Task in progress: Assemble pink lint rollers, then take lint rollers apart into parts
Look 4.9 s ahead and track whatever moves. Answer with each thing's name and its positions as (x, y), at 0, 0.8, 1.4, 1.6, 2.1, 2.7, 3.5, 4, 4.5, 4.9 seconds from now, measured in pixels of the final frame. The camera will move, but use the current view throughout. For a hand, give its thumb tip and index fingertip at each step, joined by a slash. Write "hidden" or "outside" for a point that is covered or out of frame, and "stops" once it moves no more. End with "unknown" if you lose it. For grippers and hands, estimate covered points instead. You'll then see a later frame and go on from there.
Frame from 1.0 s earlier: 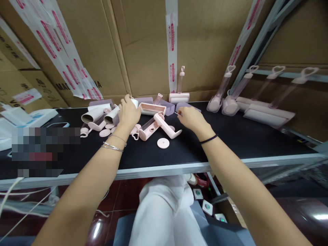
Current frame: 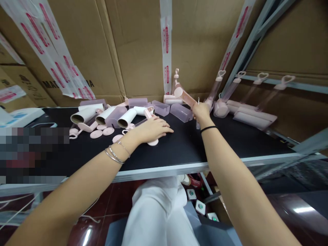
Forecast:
pink roller holder frame: (188, 98) (170, 104) (144, 104) (146, 105) (148, 110) (155, 120) (156, 120) (156, 121) (152, 113) (146, 112)
translucent pink roller handle: (151, 97) (150, 92) hidden hidden hidden (131, 106) stops
small clear-handled screwdriver: (198, 118) (185, 114) (163, 113) (154, 113) (154, 115) hidden hidden hidden hidden (153, 115)
left hand: (166, 135)/(172, 134) (140, 105)/(136, 92) (146, 104)/(142, 105) (144, 106)/(144, 105) (143, 109)/(146, 107) (148, 116)/(150, 115) (149, 118)/(149, 116) (150, 118)/(149, 117) (148, 112)/(146, 110) (148, 109)/(143, 109)
right hand: (192, 102)/(189, 106) (183, 91)/(177, 97) (162, 104)/(162, 114) (154, 115)/(156, 122) (154, 117)/(153, 121) (157, 125)/(158, 127) (160, 124)/(161, 128) (160, 124)/(160, 127) (159, 120)/(158, 119) (153, 118)/(152, 115)

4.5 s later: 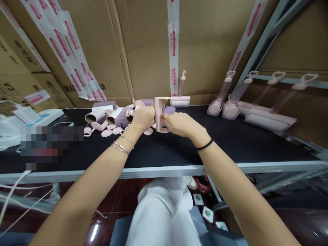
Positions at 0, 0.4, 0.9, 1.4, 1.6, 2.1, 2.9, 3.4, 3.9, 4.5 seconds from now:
pink roller holder frame: (159, 114) (153, 113) (155, 115) (160, 118) (161, 119) (162, 122) (155, 114) (157, 117) (157, 116) (157, 110)
translucent pink roller handle: (139, 105) (139, 107) (139, 109) (138, 112) (138, 114) (138, 117) hidden hidden hidden hidden
small clear-handled screwdriver: hidden (159, 115) (160, 117) (199, 128) (200, 128) (201, 123) (165, 113) (195, 126) (194, 125) (161, 116)
left hand: (154, 113)/(153, 111) (154, 110)/(150, 110) (153, 112)/(151, 111) (157, 117)/(155, 115) (156, 119)/(155, 118) (157, 121)/(155, 121) (152, 113)/(152, 112) (154, 115)/(155, 113) (154, 113)/(153, 113) (154, 105)/(151, 97)
right hand: (165, 120)/(164, 120) (159, 118)/(159, 116) (159, 120)/(160, 118) (165, 124)/(166, 127) (167, 124)/(166, 127) (168, 125)/(168, 128) (167, 116)/(166, 117) (162, 121)/(161, 121) (162, 120)/(163, 123) (160, 118)/(159, 122)

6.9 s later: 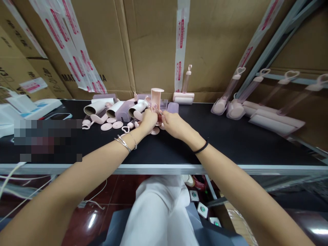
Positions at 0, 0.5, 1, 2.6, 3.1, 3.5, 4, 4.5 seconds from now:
pink roller holder frame: (156, 103) (155, 103) (156, 103) (157, 104) (159, 105) (157, 103) (161, 96) (154, 97)
right hand: (162, 116)/(160, 119) (160, 115)/(156, 118) (160, 115)/(158, 119) (161, 118)/(159, 120) (161, 115)/(159, 121) (162, 113)/(160, 119) (160, 113)/(171, 108) (160, 110)/(171, 110)

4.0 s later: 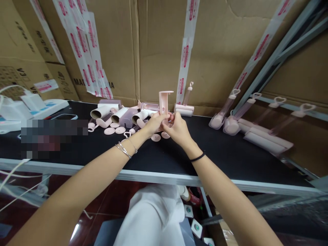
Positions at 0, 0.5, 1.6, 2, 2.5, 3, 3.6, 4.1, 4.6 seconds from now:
pink roller holder frame: (164, 107) (158, 108) (158, 118) (161, 120) (160, 121) (162, 122) (167, 128) stops
translucent pink roller handle: (151, 106) hidden (146, 107) (149, 110) (153, 113) (156, 117) hidden hidden hidden
small clear-handled screwdriver: hidden hidden (161, 121) (175, 128) (195, 137) (195, 136) hidden hidden hidden
pink lint roller with white roll: (184, 109) (184, 109) (184, 109) (184, 109) (184, 109) (184, 109) (188, 105) (191, 102) (174, 95)
translucent purple roller cover: (184, 111) (184, 111) (184, 111) (184, 111) (184, 111) (184, 111) (187, 106) (190, 103) (173, 93)
left hand: (170, 113)/(170, 117) (156, 111)/(158, 106) (157, 117)/(156, 118) (158, 121)/(157, 120) (158, 120)/(155, 120) (156, 118)/(154, 117) (154, 106)/(151, 102) (156, 108)/(153, 104) (166, 115)/(152, 92)
right hand: (162, 123)/(173, 120) (163, 121)/(173, 121) (164, 125)/(161, 122) (164, 126)/(163, 124) (167, 128)/(164, 126) (169, 126)/(166, 125) unknown

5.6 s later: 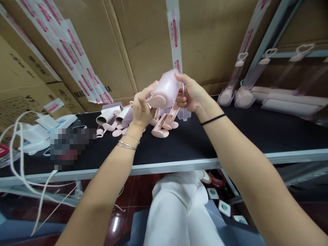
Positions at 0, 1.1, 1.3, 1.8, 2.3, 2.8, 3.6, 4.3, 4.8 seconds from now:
small clear-handled screwdriver: (184, 109) (194, 82) (177, 90) (180, 95) (183, 98) (185, 102) (177, 132) stops
pink lint roller with white roll: (164, 92) (163, 91) (161, 92) (154, 96) (159, 98) (156, 90) (162, 106) (154, 93) (157, 102)
translucent purple roller cover: (168, 86) (199, 110) stops
left hand: (160, 101)/(154, 87) (158, 101)/(156, 91) (156, 101)/(156, 93) (146, 102)/(145, 96) (150, 105)/(149, 91) (148, 104)/(150, 97) (148, 104)/(153, 96) (145, 102)/(150, 86) (152, 105)/(158, 97)
right hand: (173, 71)/(178, 86) (182, 81)/(186, 91) (162, 88)/(167, 95) (163, 89)/(166, 90) (155, 102)/(159, 93) (178, 93)/(181, 93) (159, 97)/(158, 84) (168, 95)/(155, 83) (167, 104)/(161, 100)

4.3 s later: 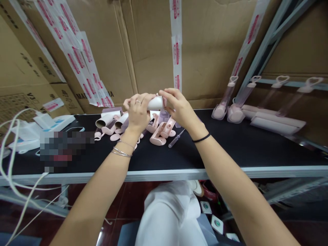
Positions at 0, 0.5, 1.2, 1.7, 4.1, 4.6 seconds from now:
small clear-handled screwdriver: (175, 139) (175, 139) (175, 139) (175, 139) hidden (161, 113)
pink lint roller with white roll: (155, 103) (157, 111) (155, 114) (154, 115) (151, 116) (150, 110)
left hand: (146, 110)/(152, 97) (152, 114)/(158, 106) (149, 118)/(156, 112) (149, 119)/(156, 113) (148, 121)/(152, 112) (149, 117)/(153, 102)
right hand: (168, 106)/(157, 95) (166, 114)/(161, 110) (162, 119)/(155, 111) (161, 119)/(158, 118) unknown

